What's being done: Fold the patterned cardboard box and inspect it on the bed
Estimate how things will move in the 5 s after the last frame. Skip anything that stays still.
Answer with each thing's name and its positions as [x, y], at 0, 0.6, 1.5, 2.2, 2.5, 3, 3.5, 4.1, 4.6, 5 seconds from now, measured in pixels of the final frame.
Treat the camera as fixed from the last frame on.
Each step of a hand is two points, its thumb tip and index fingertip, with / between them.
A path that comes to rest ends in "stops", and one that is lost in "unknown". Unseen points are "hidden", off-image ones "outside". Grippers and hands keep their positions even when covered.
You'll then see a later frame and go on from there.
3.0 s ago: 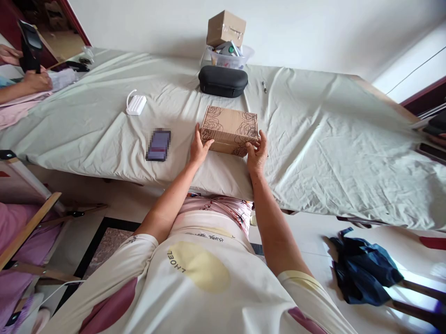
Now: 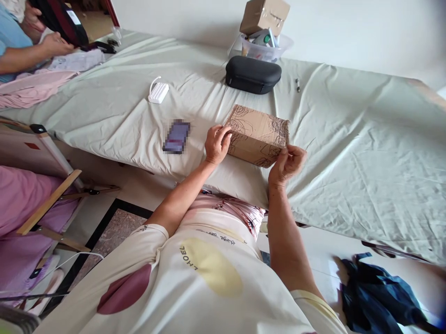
brown patterned cardboard box: [256, 135] [246, 129] [257, 129] [256, 127] [258, 127] [260, 126] [264, 128] [272, 127] [269, 127] [266, 126]
left hand: [229, 133]/[229, 128] [252, 151]/[252, 137] [239, 140]/[244, 130] [240, 153]/[232, 131] [242, 153]/[234, 129] [237, 134]/[235, 124] [233, 132]/[235, 125] [232, 130]/[237, 132] [224, 127]/[228, 129] [239, 137]/[234, 124]
right hand: [286, 151]/[284, 146] [257, 155]/[257, 147] [275, 147]/[273, 150] [251, 156]/[264, 153] [250, 154]/[266, 151] [261, 155]/[271, 143] [265, 157]/[274, 143] [300, 150]/[306, 140] [298, 149]/[305, 140] [284, 148]/[288, 139]

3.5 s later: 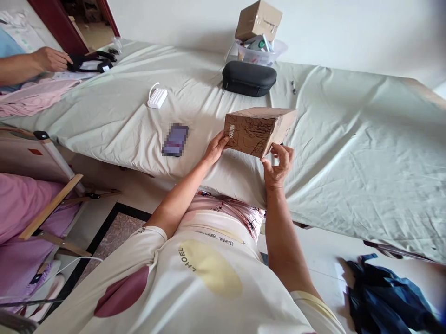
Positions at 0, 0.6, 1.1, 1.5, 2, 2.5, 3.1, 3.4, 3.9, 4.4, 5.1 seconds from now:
brown patterned cardboard box: [259, 130] [268, 129] [264, 129] [262, 129] [258, 129] [258, 125] [257, 133] [256, 133] [248, 129] stops
left hand: [230, 134]/[232, 128] [228, 132]/[233, 135] [221, 130]/[225, 132] [235, 139]/[231, 127] [228, 133]/[224, 130] [235, 139]/[221, 121] [243, 148]/[249, 136] [244, 150]/[252, 139] [248, 158]/[246, 135] [237, 146]/[241, 131] [234, 151]/[233, 127]
right hand: [261, 159]/[270, 144] [296, 151]/[302, 141] [294, 150]/[301, 140] [280, 149]/[284, 141] [263, 154]/[282, 138] [264, 154]/[284, 140] [259, 152]/[263, 141] [268, 152]/[269, 143] [248, 160]/[249, 148] [270, 154]/[278, 139] [257, 157]/[269, 144]

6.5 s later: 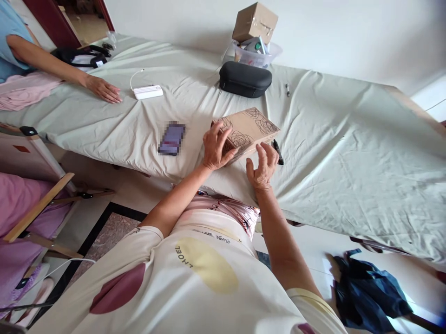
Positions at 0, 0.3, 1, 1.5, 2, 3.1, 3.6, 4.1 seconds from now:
brown patterned cardboard box: [245, 134] [248, 132] [250, 132] [248, 131] [257, 135] [255, 131] [255, 127] [252, 124]
left hand: [238, 150]/[232, 128] [240, 151]/[241, 140] [225, 139]/[224, 122] [226, 141]/[220, 129] [237, 147]/[223, 123] [243, 139]/[251, 125] [228, 140]/[222, 132] [224, 133]/[219, 129]
right hand: [247, 158]/[252, 145] [240, 158]/[241, 145] [266, 156]/[275, 144] [257, 158]/[264, 148] [264, 154]/[283, 144] [253, 145]/[257, 130] [262, 152]/[266, 144] [269, 148]/[280, 137]

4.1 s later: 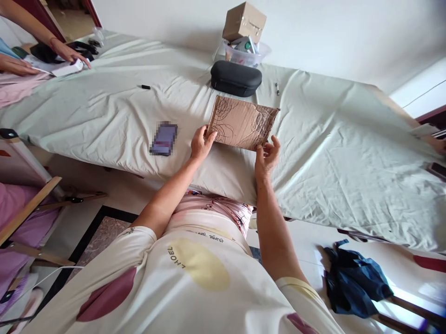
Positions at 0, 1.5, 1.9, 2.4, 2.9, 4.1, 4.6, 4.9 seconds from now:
brown patterned cardboard box: [242, 122] [235, 129] [240, 126] [243, 127] [247, 127] [254, 124] [251, 123] [245, 123]
left hand: [216, 132]/[210, 128] [231, 148]/[232, 130] [226, 154]/[218, 129] [234, 151]/[218, 127] [226, 135]/[223, 126] [212, 127]/[218, 129] [222, 134]/[214, 121] [216, 129]/[211, 125]
right hand: [259, 145]/[269, 135] [253, 147]/[256, 135] [245, 151]/[248, 151] [238, 149]/[261, 136] [255, 149]/[261, 138] [283, 146]/[281, 132] [274, 144]/[276, 136] [252, 149]/[257, 141]

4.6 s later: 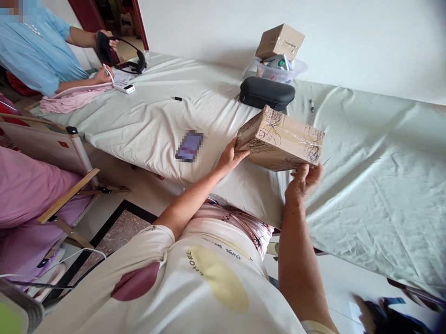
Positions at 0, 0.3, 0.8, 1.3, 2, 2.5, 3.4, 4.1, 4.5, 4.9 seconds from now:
brown patterned cardboard box: [280, 140] [272, 140] [276, 137] [274, 139] [265, 145] [262, 141] [269, 145] [268, 142] [271, 145] [275, 147]
left hand: [246, 148]/[240, 134] [241, 143]/[236, 138] [242, 144]/[238, 142] [250, 154]/[236, 140] [248, 149]/[241, 133] [263, 168]/[262, 148] [246, 151]/[253, 143] [263, 168]/[262, 151] [256, 164]/[262, 154] [246, 157]/[254, 158]
right hand: [305, 165]/[308, 156] [278, 166]/[285, 159] [273, 166]/[283, 160] [275, 165]/[291, 158] [282, 167]/[284, 161] [262, 171]/[261, 161] [284, 166]/[290, 156] [269, 169]/[267, 157] [270, 166]/[271, 155] [281, 165]/[288, 154]

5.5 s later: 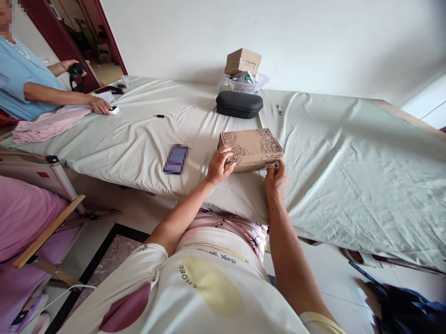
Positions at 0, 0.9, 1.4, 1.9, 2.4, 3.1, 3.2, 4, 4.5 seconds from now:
brown patterned cardboard box: [251, 150] [251, 140] [249, 138] [249, 136] [243, 142] [241, 144] [242, 143] [247, 149] [250, 143]
left hand: [234, 162]/[233, 155] [229, 159]/[226, 153] [230, 164]/[227, 166] [235, 170]/[235, 170] [238, 176]/[239, 172] [216, 150]/[211, 147] [214, 149]/[213, 149] [222, 159]/[218, 143] [227, 156]/[217, 141]
right hand: [269, 164]/[275, 159] [258, 167]/[271, 152] [247, 171]/[261, 153] [241, 170]/[269, 152] [251, 168]/[265, 152] [253, 168]/[258, 153] [255, 168]/[258, 154] [259, 168]/[270, 156] [259, 169]/[270, 157]

